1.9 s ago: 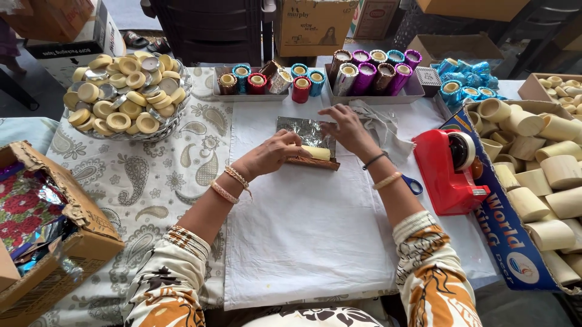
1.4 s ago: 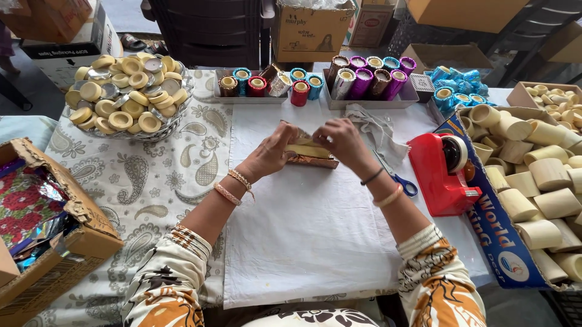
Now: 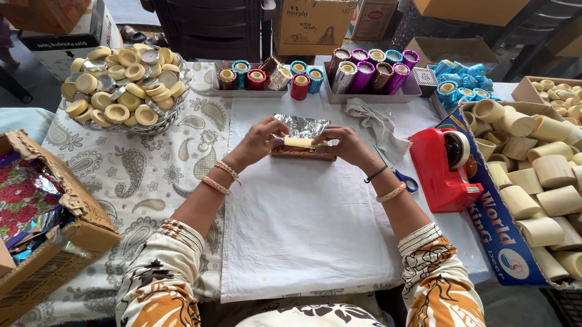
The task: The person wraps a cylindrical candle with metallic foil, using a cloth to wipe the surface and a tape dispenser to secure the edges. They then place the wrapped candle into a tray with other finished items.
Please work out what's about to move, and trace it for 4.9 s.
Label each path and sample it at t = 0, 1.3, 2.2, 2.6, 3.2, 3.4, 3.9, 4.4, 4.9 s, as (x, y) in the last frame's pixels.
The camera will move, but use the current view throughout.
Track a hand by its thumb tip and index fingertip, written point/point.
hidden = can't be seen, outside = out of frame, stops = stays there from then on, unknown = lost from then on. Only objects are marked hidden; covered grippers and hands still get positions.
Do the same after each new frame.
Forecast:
cream cylindrical candle: (299, 143) (313, 146) stops
piece of clear tape: hidden hidden hidden hidden (464, 172) (466, 171) (469, 188) (450, 215) (340, 157)
left hand: (284, 141)/(285, 132) (297, 149)/(309, 143) stops
right hand: (317, 150)/(312, 142) (329, 155)/(320, 142) (357, 141)/(352, 132) (480, 168)/(482, 172) (469, 180)/(472, 180) (474, 181)/(477, 183) (467, 191)/(477, 192) (450, 210)/(453, 208) (346, 159)/(342, 150)

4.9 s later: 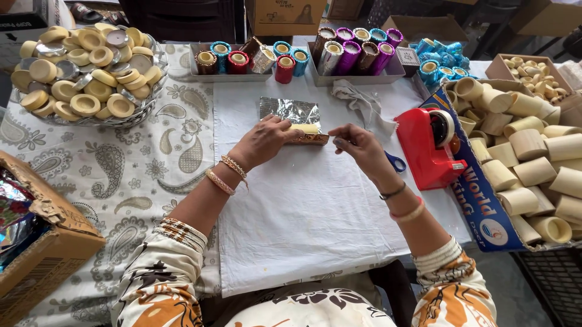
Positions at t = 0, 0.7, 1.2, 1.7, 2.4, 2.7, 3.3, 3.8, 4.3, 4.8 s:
cream cylindrical candle: (303, 129) (299, 129) (299, 129) (301, 130) (298, 130) (298, 130) (295, 130) (298, 129) (291, 129) (283, 129)
piece of clear tape: (332, 139) (309, 133) (308, 133) (315, 131) (308, 125) (309, 131) (310, 130) (311, 116) hidden hidden
left hand: (286, 135)/(301, 131) (285, 137)/(302, 131) (285, 137)/(302, 132) (285, 136)/(300, 132) (285, 137)/(306, 136) (287, 139)/(301, 135) (285, 138)/(304, 134) (287, 138)/(302, 136) (282, 132)/(283, 115) (277, 125)/(277, 116)
right hand: (338, 141)/(333, 132) (312, 134)/(309, 133) (312, 137)/(309, 133) (321, 129)/(318, 126) (311, 126)/(309, 123) (312, 133)/(309, 131) (307, 132)/(306, 126) (310, 120)/(312, 113) (305, 128)/(302, 121) (296, 143)/(287, 133)

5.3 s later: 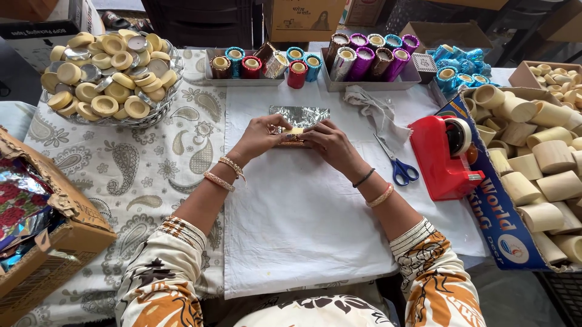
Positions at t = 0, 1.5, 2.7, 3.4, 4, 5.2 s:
piece of clear tape: hidden (465, 160) (361, 156) (294, 129) hidden hidden
right hand: (308, 145)/(299, 136) (469, 166)/(472, 166) (362, 161)/(362, 158) (295, 131)/(298, 128) (299, 134)/(292, 126) (308, 116)/(308, 112)

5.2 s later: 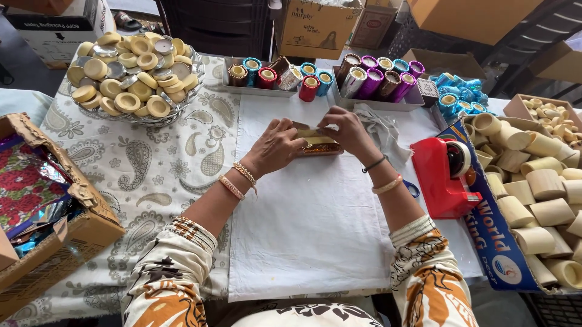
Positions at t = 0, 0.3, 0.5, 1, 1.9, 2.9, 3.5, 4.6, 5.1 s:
left hand: (302, 152)/(301, 145) (304, 150)/(300, 150) (302, 151)/(299, 150) (298, 150)/(298, 146) (290, 151)/(302, 136) (298, 149)/(309, 142) stops
right hand: (320, 131)/(320, 127) (322, 151)/(321, 148) (323, 155)/(320, 152) (328, 155)/(317, 148) (329, 154)/(316, 146) (331, 156)/(331, 152) (333, 155)/(331, 139) (466, 187)/(472, 188) (473, 190)/(474, 191)

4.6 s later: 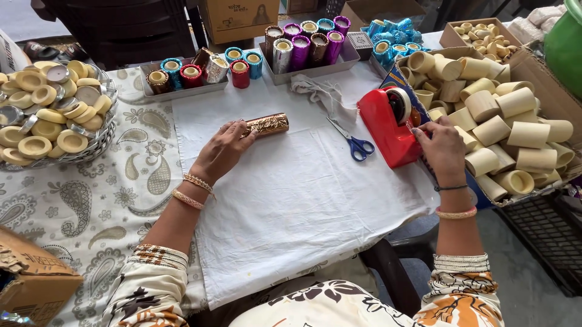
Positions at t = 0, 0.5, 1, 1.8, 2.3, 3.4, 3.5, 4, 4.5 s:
copper and silver foil sheet: (262, 126) (262, 126) (263, 126) (264, 127) (263, 126) (266, 125) (266, 127) (265, 125) (256, 107)
piece of clear tape: (411, 127) (417, 124) (424, 142) (331, 146) (268, 130) hidden hidden hidden hidden
left hand: (243, 139)/(254, 131) (244, 140)/(255, 131) (244, 139)/(255, 131) (249, 139)/(255, 134) (249, 139)/(256, 133) (248, 139)/(258, 129) (248, 139)/(258, 125) (258, 142)/(249, 118) (265, 134)/(243, 109)
right hand: (415, 130)/(421, 130) (422, 132)/(424, 132) (423, 143)/(432, 141) (331, 148)/(330, 146) (270, 131)/(269, 130) (282, 131)/(292, 121) (293, 120)/(300, 113) (272, 135)/(281, 106) (260, 121)/(262, 95)

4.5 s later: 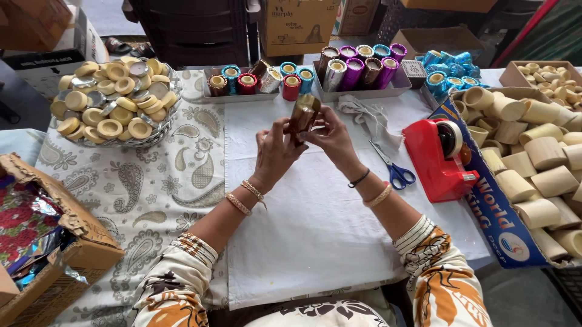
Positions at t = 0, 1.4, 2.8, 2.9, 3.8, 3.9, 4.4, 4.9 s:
copper and silver foil sheet: (303, 119) (298, 138) stops
left hand: (306, 146)/(290, 120) (298, 130)/(283, 112) (294, 129)/(287, 114) (295, 129)/(288, 114) (304, 137)/(295, 116) stops
right hand: (304, 133)/(310, 109) (314, 140)/(320, 136) (308, 148)/(302, 131) (308, 146)/(303, 131) (313, 126)/(310, 111) (317, 126)/(313, 110) (303, 133)/(307, 114) (304, 129)/(306, 116)

